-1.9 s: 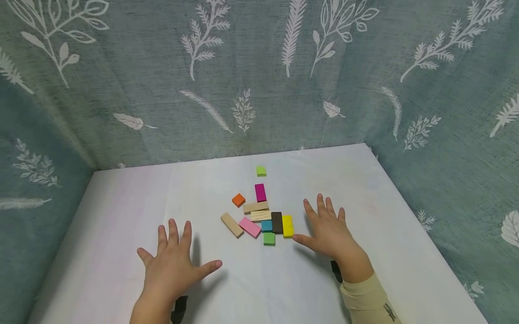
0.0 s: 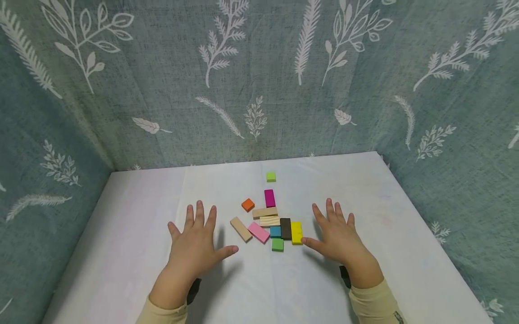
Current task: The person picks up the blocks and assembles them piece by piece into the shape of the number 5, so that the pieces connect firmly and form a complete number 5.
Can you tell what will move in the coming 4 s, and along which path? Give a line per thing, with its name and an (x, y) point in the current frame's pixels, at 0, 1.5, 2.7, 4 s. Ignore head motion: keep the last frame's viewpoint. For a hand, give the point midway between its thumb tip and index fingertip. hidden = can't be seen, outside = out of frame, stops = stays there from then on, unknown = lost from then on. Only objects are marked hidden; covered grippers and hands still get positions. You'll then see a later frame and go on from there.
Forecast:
plain wooden block: (264, 212) (244, 177) (259, 182) (259, 183)
left hand: (221, 226) (231, 181) (248, 187) (238, 176)

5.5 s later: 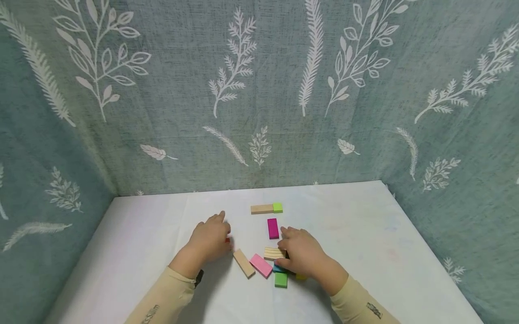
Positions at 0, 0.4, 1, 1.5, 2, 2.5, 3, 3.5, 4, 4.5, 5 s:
magenta block: (273, 229) (274, 229) (248, 216) stops
light pink block: (261, 265) (261, 265) (261, 265) (261, 265) (261, 265) (261, 265) (261, 265) (261, 265) (261, 264) (261, 265) (255, 250)
left hand: (225, 238) (268, 224) (243, 217) (239, 216) (241, 217) (243, 216) (240, 213) (253, 266) (252, 268) (251, 265) (246, 252)
right hand: (270, 255) (280, 250) (284, 233) unknown

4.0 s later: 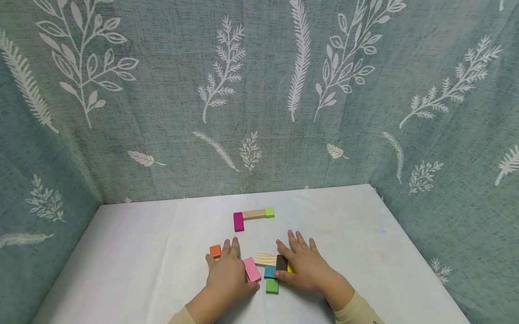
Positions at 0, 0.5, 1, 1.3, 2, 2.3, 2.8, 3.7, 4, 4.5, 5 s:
light pink block: (252, 270) (252, 271) (246, 256) (243, 246) (243, 244) stops
plain wooden block: (235, 274) (235, 274) (235, 274) (235, 274) (235, 274) (235, 274) (235, 274) (235, 274) (235, 274) (229, 269) (230, 283)
left hand: (243, 274) (242, 271) (237, 258) (235, 245) (232, 250) (231, 246) (232, 244) (237, 243) (235, 236) (234, 227) (234, 227)

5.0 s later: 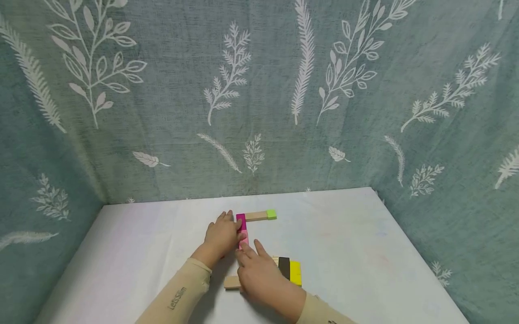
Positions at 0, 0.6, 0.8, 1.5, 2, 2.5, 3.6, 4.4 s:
plain wooden block: (234, 283) (268, 242) (267, 242) (264, 242) stops
right hand: (237, 277) (267, 242) (265, 244) (260, 243) (260, 243) (255, 241) (261, 235) (255, 244)

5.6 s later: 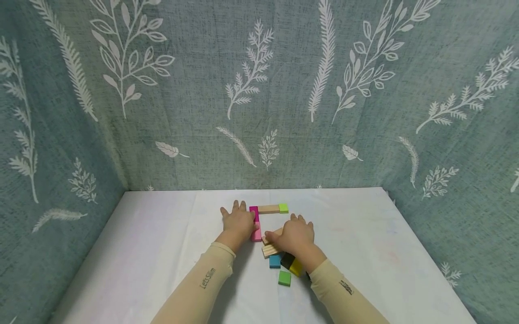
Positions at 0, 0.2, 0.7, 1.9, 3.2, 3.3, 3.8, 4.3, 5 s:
teal square block: (275, 261) (275, 261) (276, 260) (288, 245) (293, 233) stops
yellow block: (297, 266) (297, 266) (297, 266) (297, 266) (297, 266) (297, 266) (297, 266) (301, 261) (316, 263)
right hand: (270, 233) (275, 236) (274, 264) (283, 250) (287, 236) (287, 236) (291, 237) (286, 259) (306, 263)

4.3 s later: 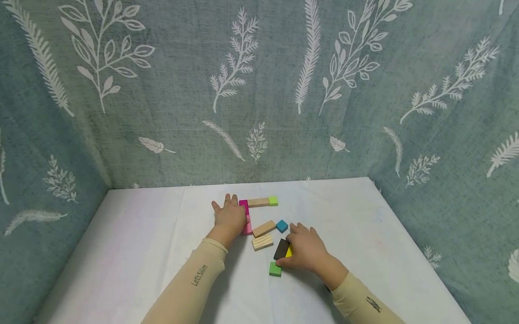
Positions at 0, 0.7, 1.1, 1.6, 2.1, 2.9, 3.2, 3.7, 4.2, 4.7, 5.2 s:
dark brown block: (281, 250) (281, 250) (281, 250) (281, 250) (281, 250) (281, 250) (281, 250) (281, 250) (274, 257) (267, 262) (263, 270)
yellow block: (289, 253) (305, 255) (299, 251) (295, 243) (289, 241) stops
green square block: (275, 269) (275, 269) (275, 269) (275, 269) (275, 269) (275, 269) (275, 269) (275, 269) (275, 269) (275, 269) (262, 295)
right hand: (276, 252) (296, 255) (292, 249) (289, 245) (284, 244) (283, 242) (282, 242) (282, 242) (274, 261) (268, 271) (263, 277)

